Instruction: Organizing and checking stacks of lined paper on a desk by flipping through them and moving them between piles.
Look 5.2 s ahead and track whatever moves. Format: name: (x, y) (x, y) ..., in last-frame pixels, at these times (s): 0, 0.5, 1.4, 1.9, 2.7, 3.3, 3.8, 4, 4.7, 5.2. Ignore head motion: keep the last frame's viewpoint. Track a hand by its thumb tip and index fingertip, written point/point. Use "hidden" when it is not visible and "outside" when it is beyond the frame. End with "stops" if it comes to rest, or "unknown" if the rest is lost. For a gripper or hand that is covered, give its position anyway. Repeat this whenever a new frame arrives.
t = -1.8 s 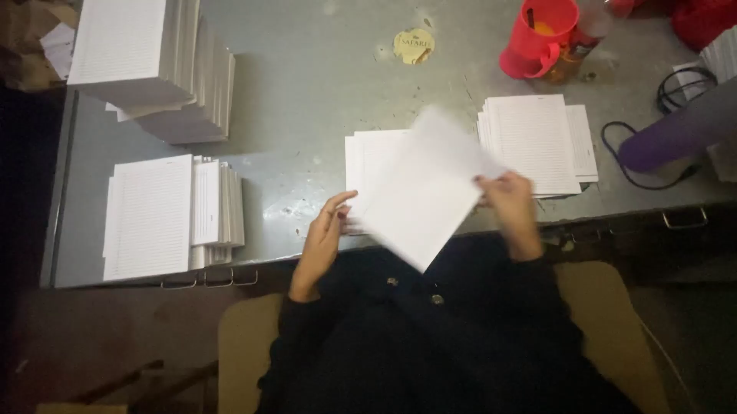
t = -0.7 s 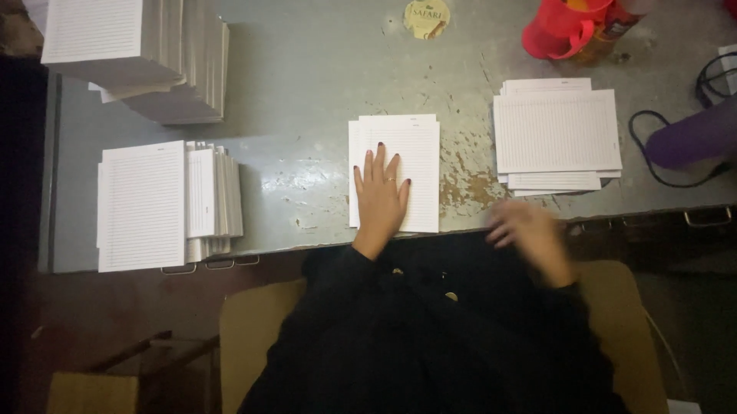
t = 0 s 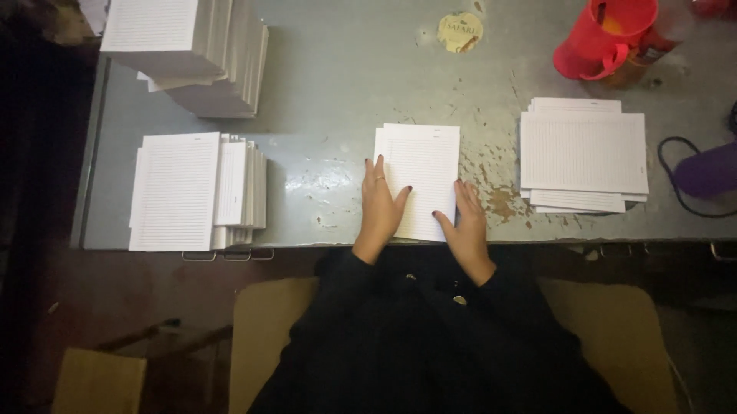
stack of lined paper: (418, 182) (415, 199) (415, 241) (419, 234) (434, 224) (431, 196) (429, 185) (425, 178) (437, 171) (452, 111)
left hand: (408, 189)/(379, 156) (396, 183)/(368, 159) (362, 229)/(393, 247) (387, 201)/(385, 180) (388, 200)/(397, 185) (394, 181)/(382, 166) (414, 178)/(409, 152) (421, 177)/(426, 167) (428, 181)/(431, 173) (432, 168)/(436, 165)
right hand: (436, 211)/(457, 181) (440, 220)/(462, 187) (445, 256)/(445, 250) (459, 217)/(473, 186) (457, 208)/(461, 190) (445, 198)/(462, 172) (443, 192)/(464, 169) (444, 193)/(465, 168) (453, 172)/(451, 169) (435, 176)/(452, 143)

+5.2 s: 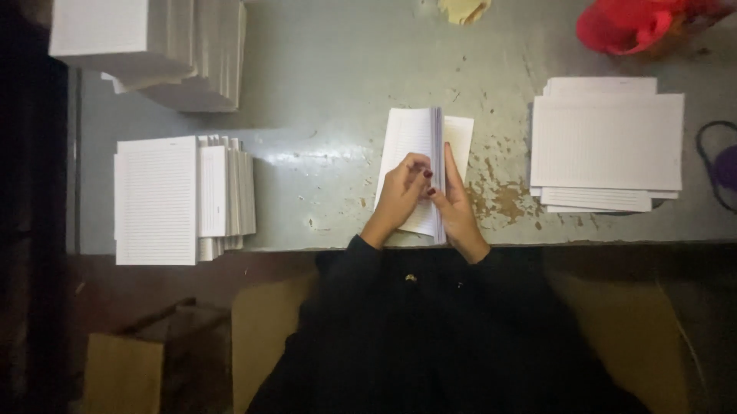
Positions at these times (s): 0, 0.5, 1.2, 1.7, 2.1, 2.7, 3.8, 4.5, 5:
stack of lined paper: (423, 173) (422, 158) stops
left hand: (428, 172)/(432, 168) (436, 176)/(432, 160) (435, 171)/(431, 155) (418, 158)/(429, 155) (432, 169)/(432, 156) (423, 162)/(429, 147) (430, 168)/(432, 150) (414, 166)/(432, 154) (429, 166)/(433, 156)
right hand: (430, 186)/(450, 144) (430, 185)/(457, 147) stops

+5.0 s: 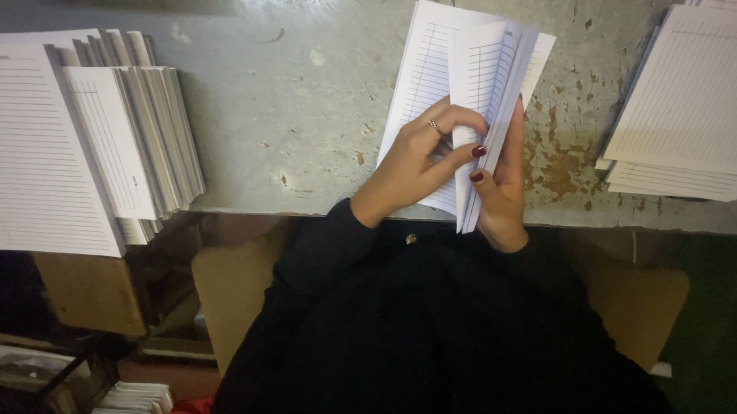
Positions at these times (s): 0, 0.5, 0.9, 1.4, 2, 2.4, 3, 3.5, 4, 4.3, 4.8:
left hand: (479, 150)/(490, 132) (481, 148)/(490, 128) (474, 144)/(484, 113) (482, 156)/(488, 135) stops

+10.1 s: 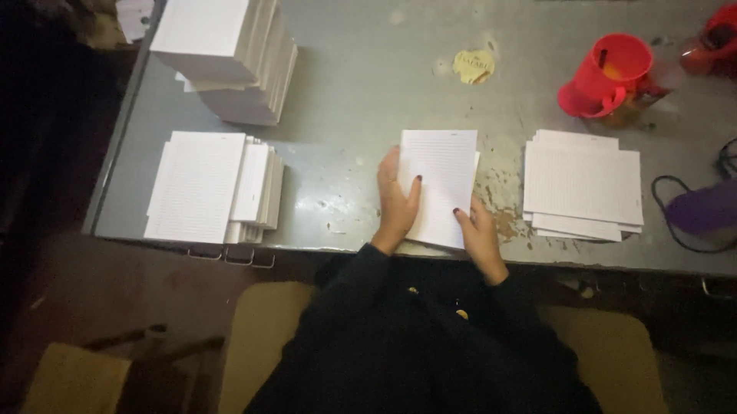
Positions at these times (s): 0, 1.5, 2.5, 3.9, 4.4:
stack of lined paper: (441, 198) (436, 196) (446, 228) (431, 182) (434, 170)
thin bundle of lined paper: (438, 186) (593, 174) (575, 187) stops
left hand: (418, 176)/(397, 148) (440, 196)/(439, 174) (448, 230)/(449, 208) (449, 191)/(445, 174) (451, 191)/(449, 172)
right hand: (455, 206)/(465, 187) (625, 210)/(631, 190) (459, 255)/(461, 267) (439, 199)/(459, 168) (448, 207)/(472, 178)

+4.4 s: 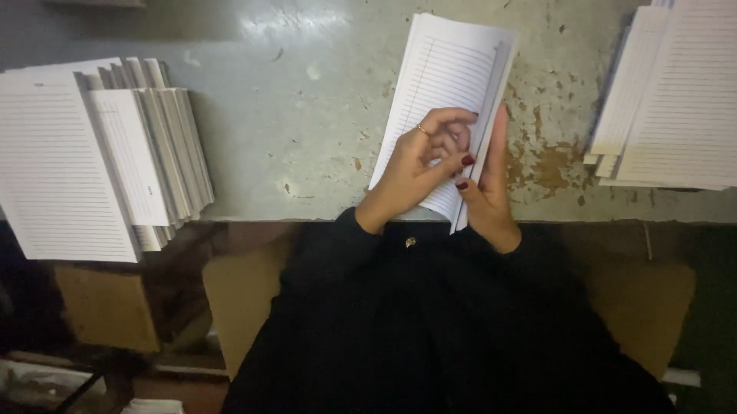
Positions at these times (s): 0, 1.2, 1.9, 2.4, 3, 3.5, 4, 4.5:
left hand: (471, 156)/(472, 113) (446, 134)/(430, 77) (469, 153)/(475, 127) (467, 150)/(474, 128) (457, 146)/(461, 128) (473, 157)/(476, 138) (472, 153)/(478, 137) (445, 142)/(458, 105)

